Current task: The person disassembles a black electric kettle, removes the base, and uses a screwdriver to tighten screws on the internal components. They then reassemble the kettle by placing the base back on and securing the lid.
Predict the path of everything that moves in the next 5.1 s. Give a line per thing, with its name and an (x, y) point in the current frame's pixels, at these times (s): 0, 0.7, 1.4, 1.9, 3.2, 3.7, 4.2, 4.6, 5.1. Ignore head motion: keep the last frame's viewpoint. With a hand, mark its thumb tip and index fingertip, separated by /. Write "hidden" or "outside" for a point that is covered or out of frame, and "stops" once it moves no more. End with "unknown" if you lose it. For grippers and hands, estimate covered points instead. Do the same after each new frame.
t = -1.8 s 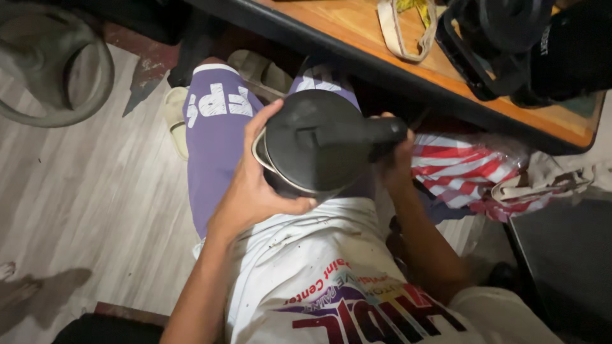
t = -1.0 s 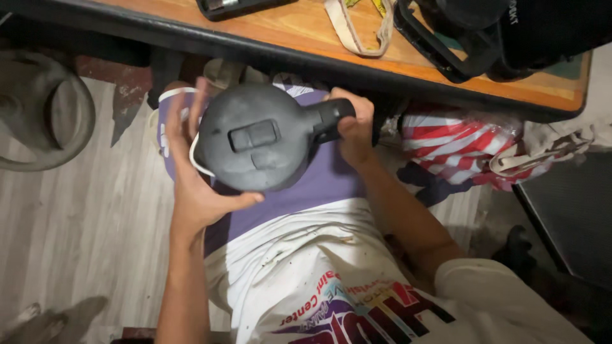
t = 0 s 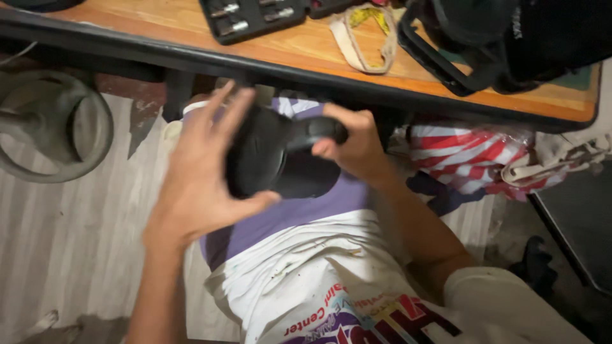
black electric kettle with lid and handle: (279, 155) (241, 165) (248, 147) (259, 143) (255, 136) (7, 26) outside outside outside
left hand: (272, 200)/(245, 93) (220, 166)/(212, 132) (238, 135)/(246, 103) (241, 130)/(237, 101) (265, 178)/(213, 116) outside unknown
right hand: (313, 152)/(328, 136) (239, 158)/(254, 127) (258, 107)/(264, 115) (258, 114)/(268, 114) (311, 119)/(315, 123) (277, 5)/outside outside outside outside

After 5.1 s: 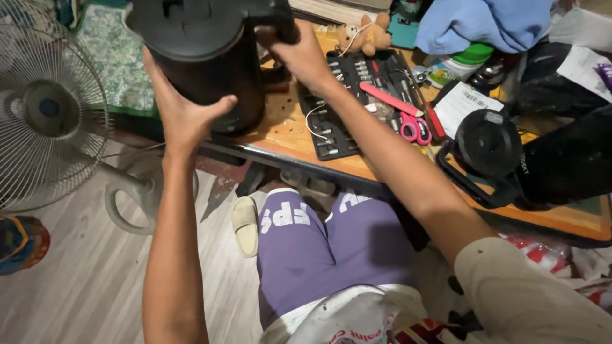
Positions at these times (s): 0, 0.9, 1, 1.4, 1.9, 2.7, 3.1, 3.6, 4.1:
black electric kettle with lid and handle: (208, 62) (226, 58) (228, 58) (229, 84) (261, 56) (171, 156) (166, 161) (169, 150) (176, 141)
left hand: (232, 100)/(146, 46) (248, 93)/(169, 54) (249, 93)/(171, 56) (234, 117)/(196, 91) (276, 87)/(199, 32) (95, 159)/(76, 131) (111, 171)/(73, 122) (89, 151)/(75, 113) (80, 155)/(65, 115)
right hand: (262, 37)/(262, 33) (273, 25)/(274, 7) (277, 27)/(279, 2) (258, 55)/(271, 22) (320, 31)/(327, 8) (213, 152)/(205, 139) (228, 156)/(228, 148) (232, 142)/(231, 140) (253, 121)/(247, 118)

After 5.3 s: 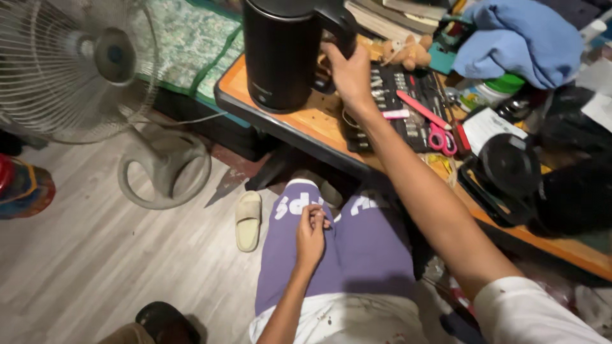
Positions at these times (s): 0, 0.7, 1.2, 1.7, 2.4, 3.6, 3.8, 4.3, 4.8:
black electric kettle with lid and handle: (282, 53) (283, 50) (280, 53) (280, 53) (280, 53) (280, 53) (276, 56) (277, 44) (369, 29)
left hand: (320, 213)/(322, 209) (327, 211)/(327, 208) (330, 209)/(326, 201) (331, 215)/(330, 207) (304, 205)/(301, 196) (312, 209)/(313, 202) (315, 208)/(318, 204) stops
right hand: (321, 40)/(320, 50) (315, 42)/(316, 39) (308, 108)/(321, 90) (278, 160)/(268, 141) (312, 198)/(312, 198) (334, 86)/(356, 45) (313, 52)/(319, 45) (376, 3)/(371, 19) (463, 22)/(453, 29)

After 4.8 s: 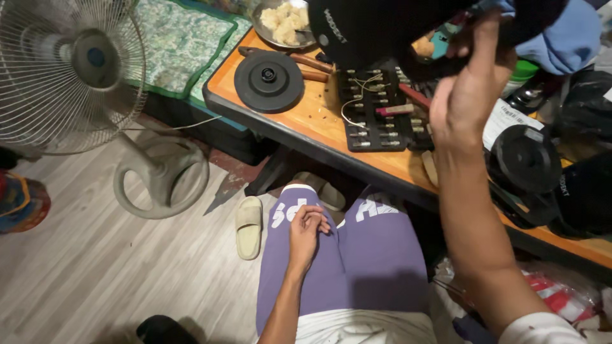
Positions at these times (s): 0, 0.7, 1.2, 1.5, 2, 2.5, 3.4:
black electric kettle with lid and handle: (382, 27) (343, 14) (325, 22) (410, 1) (447, 3) (442, 18) (440, 31)
left hand: (319, 213)/(323, 210) (326, 211)/(330, 209) (332, 208)/(337, 206) (330, 207)/(335, 207) (331, 205)/(335, 204) (332, 203)/(335, 203) (320, 186)/(323, 187)
right hand: (493, 12)/(479, 20) (415, 16)/(431, 9) (383, 11)/(390, 10) outside outside/(521, 7) (498, 17)/(499, 23) (525, 45)/(552, 34)

